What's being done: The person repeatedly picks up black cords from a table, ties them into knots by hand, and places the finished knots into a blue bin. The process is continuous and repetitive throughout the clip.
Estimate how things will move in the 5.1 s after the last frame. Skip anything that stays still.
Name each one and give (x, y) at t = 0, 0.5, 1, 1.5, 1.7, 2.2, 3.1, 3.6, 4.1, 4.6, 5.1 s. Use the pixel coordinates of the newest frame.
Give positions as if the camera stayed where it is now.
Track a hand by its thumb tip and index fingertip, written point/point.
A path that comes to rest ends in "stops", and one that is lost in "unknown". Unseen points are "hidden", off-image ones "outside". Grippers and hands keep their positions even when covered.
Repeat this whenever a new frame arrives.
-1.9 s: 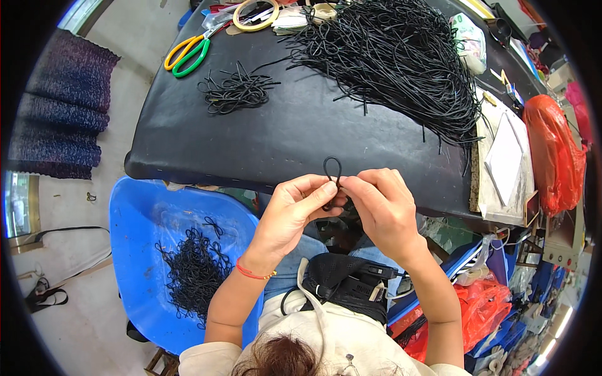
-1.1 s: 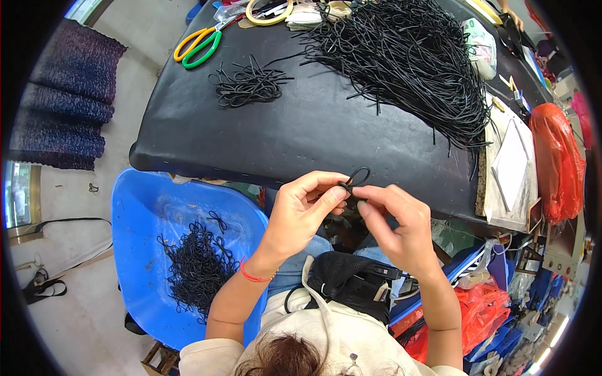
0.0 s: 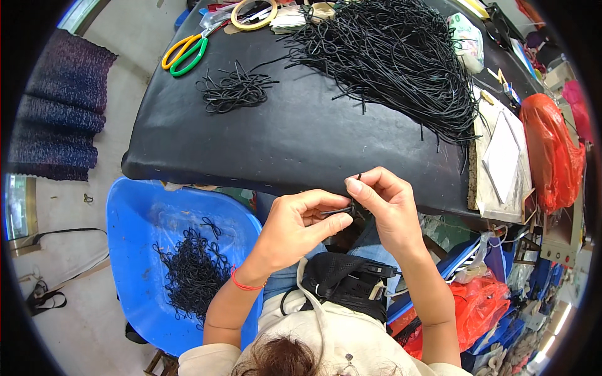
black cord: (351, 206) (356, 205) (359, 199) (361, 205) (359, 203) (347, 189) (339, 192) (358, 203) (359, 203) (365, 206) (354, 201)
left hand: (344, 220)/(346, 205) (353, 215)/(357, 213) (350, 205)/(355, 205) (354, 211)/(356, 212) (351, 207)/(353, 209) (344, 192)/(353, 187) (344, 202)/(353, 198) (345, 207)/(351, 197) (346, 206)/(354, 199) (354, 216)/(357, 210) (349, 207)/(352, 208)
right hand: (353, 184)/(351, 186) (364, 176)/(363, 189) (394, 163)/(366, 180) (366, 213)/(360, 205) (368, 214)/(359, 204) (370, 211)/(365, 204) (380, 174)/(363, 174) (368, 202)/(363, 200) (372, 198)/(366, 201) (370, 194)/(368, 206) (362, 210)/(356, 203)

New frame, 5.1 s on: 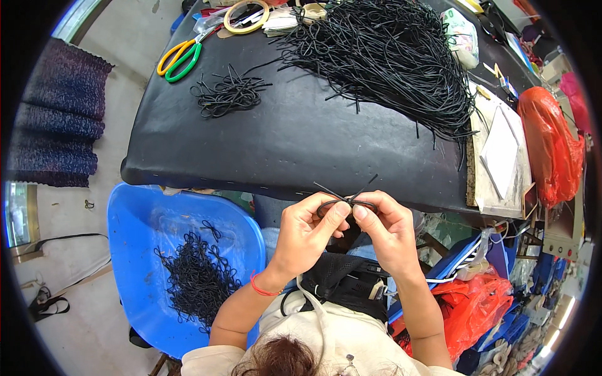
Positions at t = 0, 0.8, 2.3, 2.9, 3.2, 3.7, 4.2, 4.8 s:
black cord: (349, 200) (244, 112) stops
black cord: hidden (371, 129) (310, 170) (339, 195) (332, 179) (334, 184) (342, 207) (344, 215)
left hand: (344, 206)/(348, 207) (287, 147)/(280, 125) (302, 170)/(313, 169) (325, 199)/(331, 192) (327, 193)/(335, 176) (326, 194)/(327, 180) (338, 216)/(338, 203) (339, 224)/(338, 219)
right hand: (358, 209)/(352, 202) (394, 127)/(393, 119) (353, 184)/(353, 174) (363, 192)/(356, 178) (348, 197)/(344, 187) (342, 196)/(341, 194) (343, 189)/(340, 192) (342, 192)/(349, 208)

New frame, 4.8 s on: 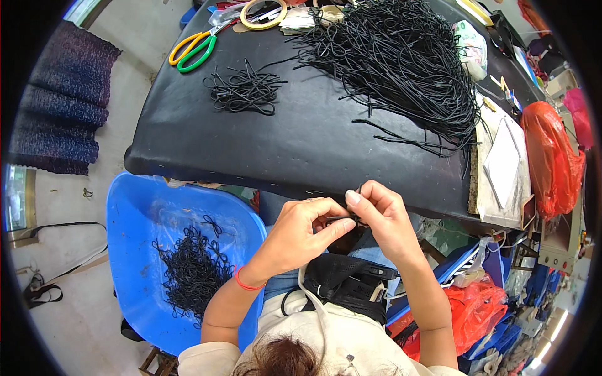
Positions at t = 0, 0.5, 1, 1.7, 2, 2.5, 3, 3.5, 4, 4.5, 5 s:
black cord: (352, 216) (362, 216) (356, 199) (343, 188) (350, 214) (352, 223) (350, 194) (362, 215) (357, 200) (307, 155) (256, 119)
black cord: (414, 143) (414, 143) (414, 143) (414, 143) (414, 143) (414, 143) (414, 143) (414, 143) (414, 143) (414, 143) (364, 173)
left hand: (347, 225)/(346, 220) (352, 235)/(362, 223) (349, 205)/(351, 205) (335, 185)/(349, 182) (353, 212)/(363, 212) (350, 215)/(359, 217) (329, 194)/(339, 189) (361, 222)/(365, 216) (353, 208)/(356, 208) (305, 158)/(306, 151) (344, 186)/(342, 166)
right hand: (353, 194)/(357, 210) (363, 183)/(369, 206) (363, 200)/(360, 200) (365, 210)/(361, 204) (361, 195)/(351, 193) (373, 183)/(356, 200) (393, 186)/(368, 181) (372, 200)/(371, 211) (391, 182)/(371, 186) (399, 173)/(397, 169) (386, 178)/(380, 165)

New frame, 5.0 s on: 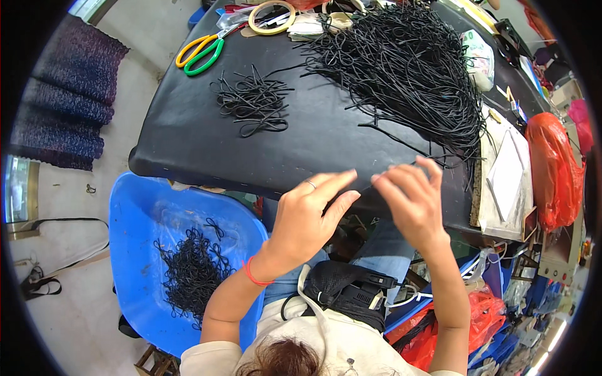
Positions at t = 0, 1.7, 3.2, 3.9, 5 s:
black cord: (369, 183) (339, 189) (340, 210) (348, 224) (354, 194)
left hand: (348, 195)/(348, 176) (336, 199)/(344, 199) (341, 223)/(334, 202) (351, 229)/(351, 222) (355, 201)/(362, 191)
right hand: (391, 189)/(385, 176) (369, 207)/(368, 195) (348, 211)/(350, 206) (356, 208)/(356, 218) (384, 186)/(381, 176)

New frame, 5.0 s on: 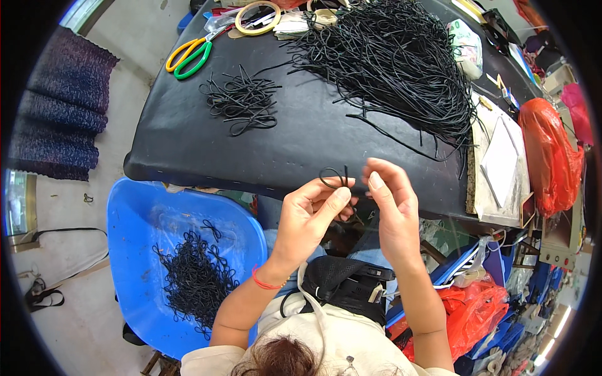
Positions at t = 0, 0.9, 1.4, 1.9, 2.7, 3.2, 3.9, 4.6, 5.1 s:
black cord: (342, 186) (344, 195) (344, 197) (357, 207) (350, 200) (349, 191) (242, 102) hidden hidden
black cord: (394, 139) (394, 139) (394, 139) (394, 139) (394, 139) (394, 139) (394, 136) (351, 187) (334, 176)
left hand: (344, 193)/(351, 183) (340, 200)/(343, 195) (338, 202)/(341, 199) (349, 212)/(355, 203) (326, 190)/(346, 193) (337, 192)/(342, 189) (240, 112)/(230, 98) (331, 200)/(331, 185) (332, 189)/(344, 182)
right hand: (372, 176)/(369, 167) (355, 204)/(352, 196) (359, 206)/(350, 199) (363, 191)/(356, 197) (388, 185)/(362, 189) (355, 196)/(353, 188) (399, 139)/(401, 132) (373, 188)/(377, 181) (354, 186)/(354, 177)

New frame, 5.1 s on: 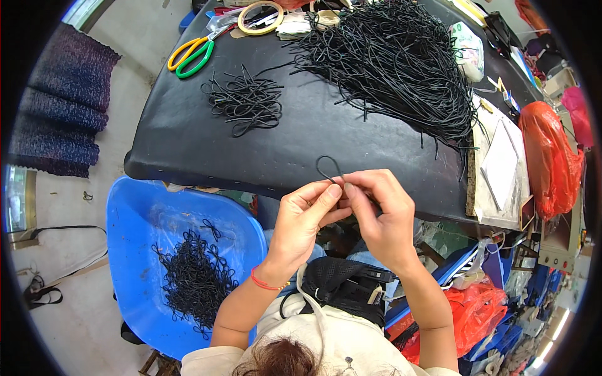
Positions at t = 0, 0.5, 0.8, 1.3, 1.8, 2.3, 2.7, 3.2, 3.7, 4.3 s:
black cord: (337, 178) (329, 181) (342, 185) (345, 192) (345, 195) (347, 219) (340, 218) (356, 219) (351, 212) (346, 203)
left hand: (335, 190)/(346, 183) (322, 183)/(333, 182) (337, 194)/(345, 195) (340, 204)/(349, 187) (335, 202)/(335, 187) (345, 227)/(335, 195) (349, 223)/(350, 218) (352, 232)/(355, 229) (348, 220)/(349, 217) (342, 204)/(348, 194)
right hand: (356, 187)/(356, 178) (366, 197)/(368, 183) (367, 199)/(367, 185) (362, 210)/(356, 199) (345, 211)/(353, 207) (353, 196)/(350, 198) (355, 196)/(353, 209) (365, 187)/(368, 207) (359, 214)/(354, 210) (358, 217)/(350, 208)

